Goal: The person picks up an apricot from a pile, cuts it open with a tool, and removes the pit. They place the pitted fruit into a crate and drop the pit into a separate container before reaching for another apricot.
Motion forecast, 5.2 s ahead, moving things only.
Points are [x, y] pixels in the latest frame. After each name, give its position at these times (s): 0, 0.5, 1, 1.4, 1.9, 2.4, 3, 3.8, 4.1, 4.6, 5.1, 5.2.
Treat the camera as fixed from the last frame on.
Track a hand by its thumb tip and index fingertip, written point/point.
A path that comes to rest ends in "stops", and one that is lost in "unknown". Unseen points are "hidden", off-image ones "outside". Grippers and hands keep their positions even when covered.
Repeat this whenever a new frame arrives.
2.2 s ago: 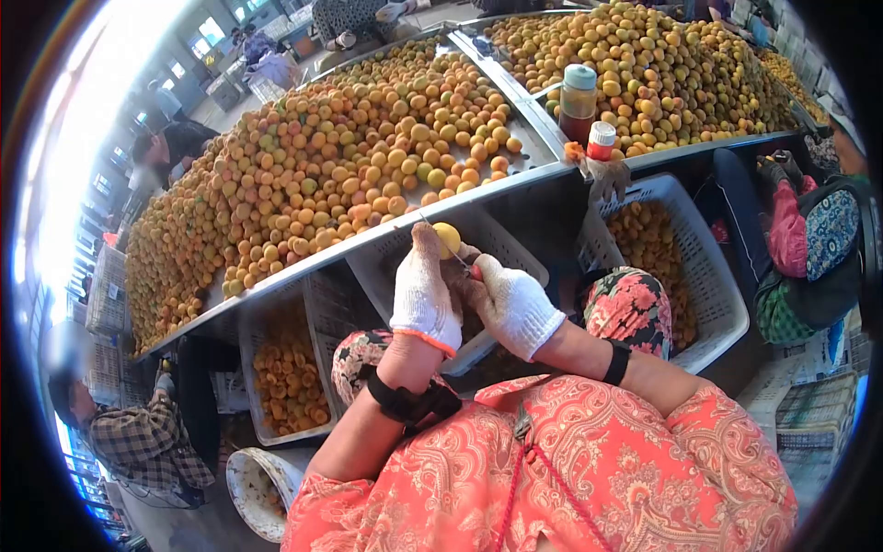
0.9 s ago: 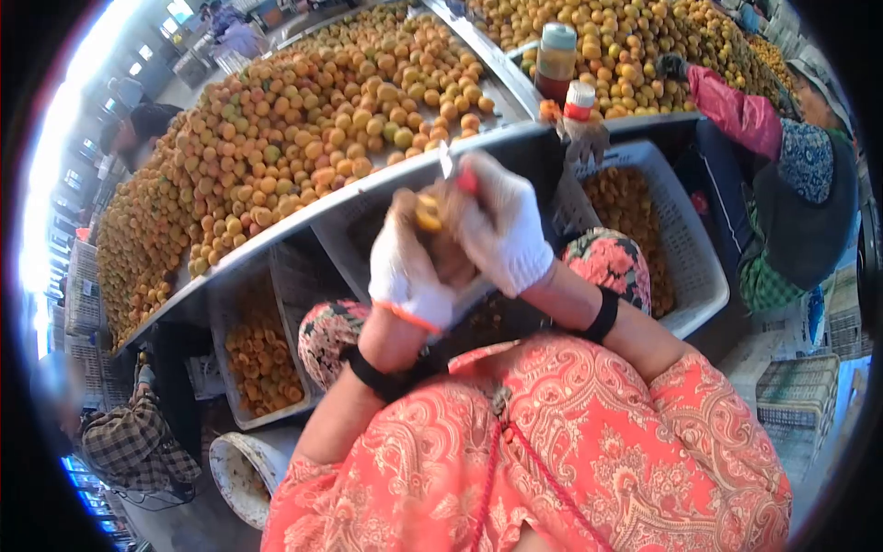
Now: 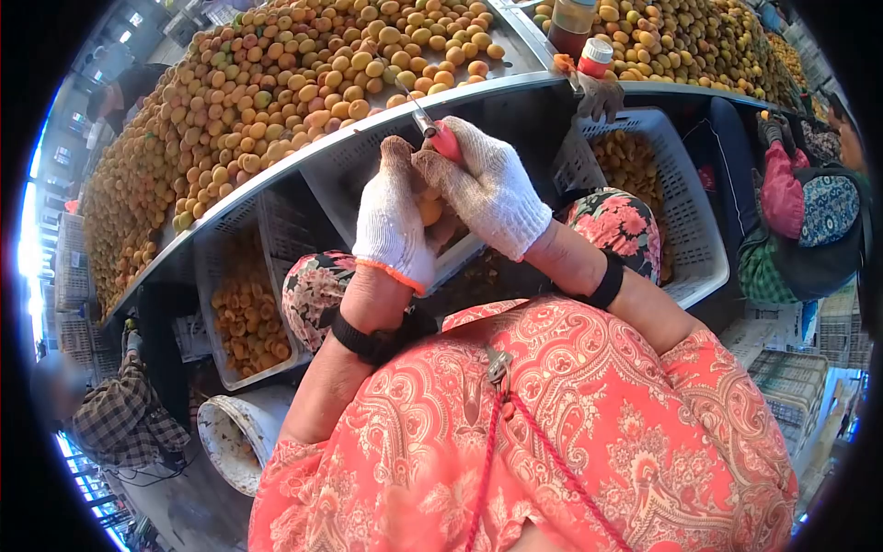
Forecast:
red-handled curved pitting knife: [433, 132] [571, 78] [586, 149] [586, 116] [560, 114] [477, 180] [502, 171] [551, 127] [549, 124] [489, 173] [486, 236] [479, 227]
yellow apricot: [429, 207] [424, 174] [430, 186] [441, 196] [414, 153] [409, 170] hidden hidden hidden hidden hidden hidden
orange apricot: hidden hidden hidden hidden hidden hidden hidden [481, 62] [490, 54] [441, 105] [431, 170] [446, 178]
left hand: [389, 137]/[424, 151] [400, 142]/[438, 137] [444, 189]/[452, 158] [455, 193]/[469, 173] [388, 123]/[428, 136] [424, 176]/[421, 165] [195, 238]/[196, 234] [477, 65]/[488, 66] [491, 63]/[493, 43] [450, 139]/[453, 82] [450, 211]/[444, 132] [436, 174]/[448, 130]
right hand: [420, 161]/[422, 150] [509, 94]/[503, 104] [490, 128]/[488, 150] [491, 122]/[504, 169] [534, 78]/[523, 112] [422, 189]/[415, 176] [469, 190]/[469, 170] [535, 133]/[529, 142] [534, 135]/[526, 137] [487, 199]/[494, 210] [484, 264]/[472, 281] [477, 251]/[469, 277]

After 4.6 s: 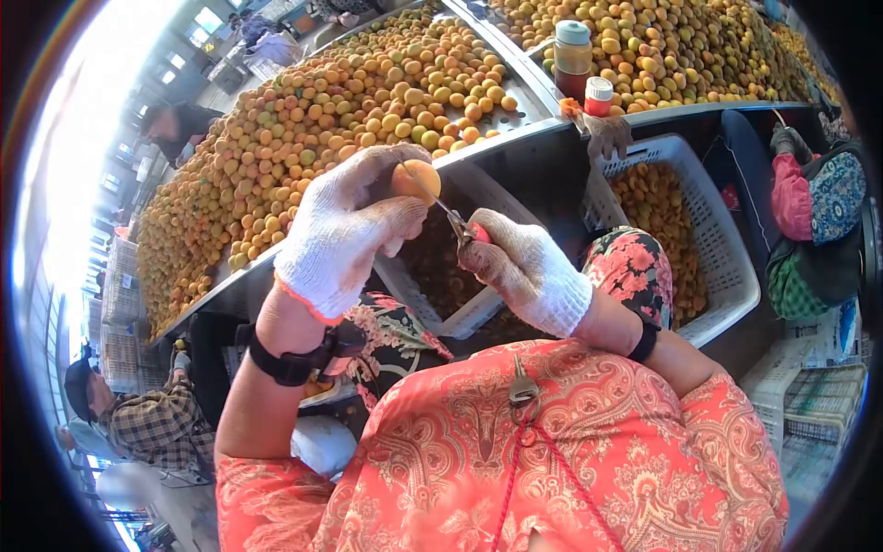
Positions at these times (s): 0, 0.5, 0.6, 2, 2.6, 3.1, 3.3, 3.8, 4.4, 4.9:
red-handled curved pitting knife: [466, 229] [456, 280] [456, 273] [460, 235] [462, 233] [465, 233] [463, 232] [452, 246] [473, 177] [449, 181]
orange apricot: [415, 184] [402, 235] [412, 240] [432, 201] [444, 200] [445, 207] [446, 205] [433, 210] [463, 237] hidden
left hand: [419, 210]/[428, 162] [411, 263]/[414, 206] [396, 240]/[417, 204] [429, 206]/[439, 186] [415, 187]/[452, 198] [421, 192]/[445, 206] [422, 190]/[444, 204] [414, 201]/[434, 205] [448, 228]/[456, 218] [429, 206]/[457, 214]
right hand: [462, 251]/[476, 258] [451, 300]/[452, 315] [452, 291]/[454, 312] [452, 254]/[451, 269] [454, 248]/[449, 263] [459, 254]/[457, 237] [457, 250]/[456, 246] [440, 261]/[435, 278] [453, 195]/[456, 199] [439, 198]/[448, 201]

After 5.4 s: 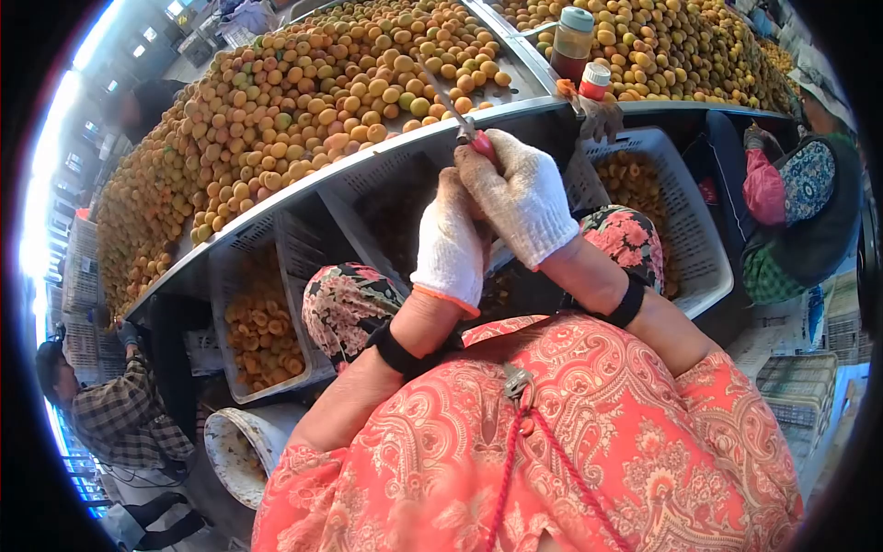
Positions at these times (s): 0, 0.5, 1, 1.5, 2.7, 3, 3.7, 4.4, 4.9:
red-handled curved pitting knife: [473, 138] [440, 163] [447, 142] [443, 175] [552, 115] [567, 127] [558, 194] [553, 211] [579, 142]
left hand: [444, 165]/[472, 162] [437, 176]/[479, 189] [436, 163]/[474, 170] [443, 182]/[481, 211] [433, 159]/[491, 183] [432, 164]/[484, 187] [452, 168]/[469, 191] [444, 172]/[462, 189] [449, 175]/[468, 194]
right hand: [460, 157]/[467, 155] [440, 183]/[459, 172] [442, 159]/[454, 158] [449, 189]/[463, 183] [520, 129]/[513, 133] [509, 140]/[507, 144] [481, 180]/[487, 186] [479, 184]/[488, 193] [504, 135]/[496, 165]

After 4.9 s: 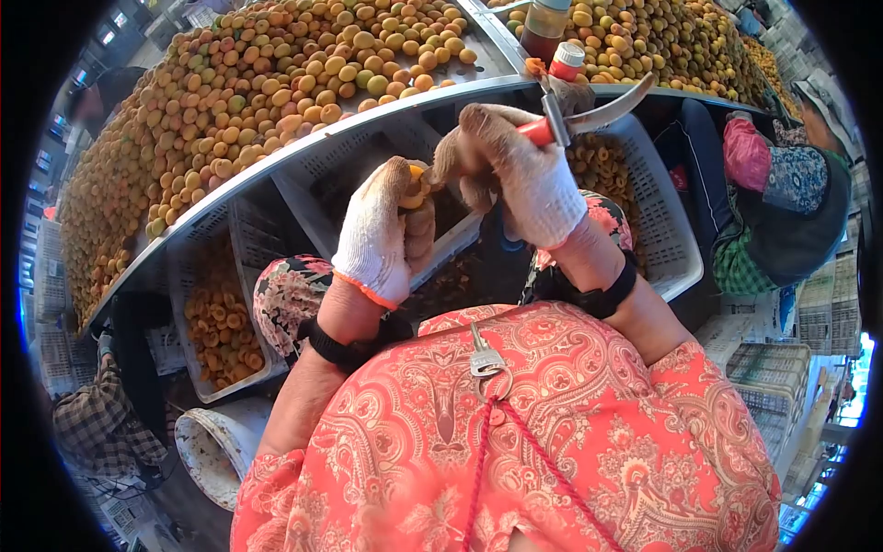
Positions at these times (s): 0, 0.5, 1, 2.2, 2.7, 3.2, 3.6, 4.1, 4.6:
red-handled curved pitting knife: [549, 127] [553, 121] [553, 129] [562, 112] [554, 118] [558, 109] [610, 103] [483, 166] [438, 156]
orange apricot: [414, 185] [415, 188] [420, 176] [477, 217] [473, 208] [511, 305] [498, 283] [420, 183] [416, 201]
left hand: [399, 161]/[421, 182] [401, 158]/[428, 178] [405, 158]/[430, 174] [500, 226]/[499, 200] [486, 222]/[486, 198] [535, 280]/[540, 292] [514, 263]/[520, 268] [419, 183]/[432, 153] [418, 189]/[432, 176]
right hand: [462, 117]/[451, 151] [480, 104]/[469, 155] [455, 122]/[448, 151] [518, 94]/[535, 145] [510, 101]/[527, 139] [514, 83]/[526, 136] [566, 85]/[567, 117] [455, 182]/[450, 151] [428, 180]/[424, 170]

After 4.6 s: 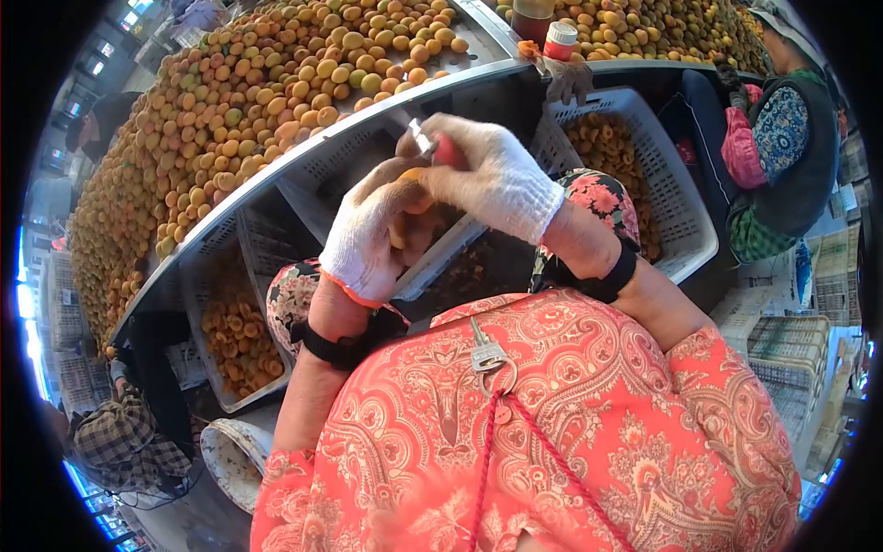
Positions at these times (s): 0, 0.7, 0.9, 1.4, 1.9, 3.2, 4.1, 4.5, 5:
red-handled curved pitting knife: [432, 145] [434, 155] [486, 107] [558, 151] [585, 124] hidden hidden [663, 234] [470, 175]
orange apricot: [414, 193] [448, 215] [446, 239] [397, 216] hidden hidden [440, 249] [409, 213] [372, 253]
orange apricot half: hidden hidden [508, 275] [508, 275] [508, 275] [508, 275] [633, 234] [667, 222] [539, 218]
left hand: [415, 181]/[429, 166] [442, 210]/[456, 208] [468, 223]/[480, 214] [408, 182]/[421, 178] [444, 305]/[457, 308] [445, 286]/[448, 284] [444, 227]/[455, 227] [430, 178]/[440, 179] [452, 215]/[481, 200]
right hand: [424, 170]/[419, 161] [439, 163]/[434, 154] [451, 133]/[443, 128] [561, 84]/[550, 92] [565, 79]/[551, 82] [581, 300]/[583, 297] [578, 289]/[581, 285] [645, 228]/[637, 226] [446, 221]/[438, 198]

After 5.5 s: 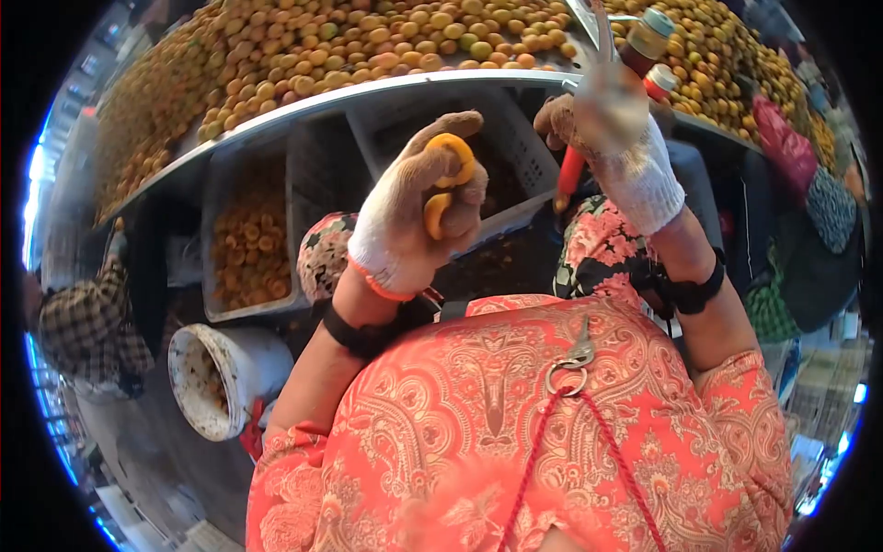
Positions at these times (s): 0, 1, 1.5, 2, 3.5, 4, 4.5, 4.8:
red-handled curved pitting knife: [585, 121] [566, 148] [652, 126] [688, 160] [688, 124] [683, 126] [662, 115] [637, 113]
orange apricot: [437, 214] hidden hidden [487, 210] hidden hidden hidden hidden
orange apricot half: [450, 159] [501, 128] [500, 153] [501, 147] [525, 149] [524, 146] [535, 163] [528, 169]
left hand: [454, 157]/[477, 124] [496, 128]/[500, 100] [528, 176]/[528, 154] [514, 160]/[521, 128] [551, 162]/[547, 145] [563, 161]/[548, 143] [557, 187]/[549, 149] [542, 178]/[543, 157]
right hand: [566, 113]/[545, 117] [518, 165]/[516, 176] [586, 110]/[575, 124] [633, 112]/[600, 129] [660, 74]/[642, 145] [638, 71]/[629, 149] [624, 74]/[632, 135] [597, 79]/[609, 130]

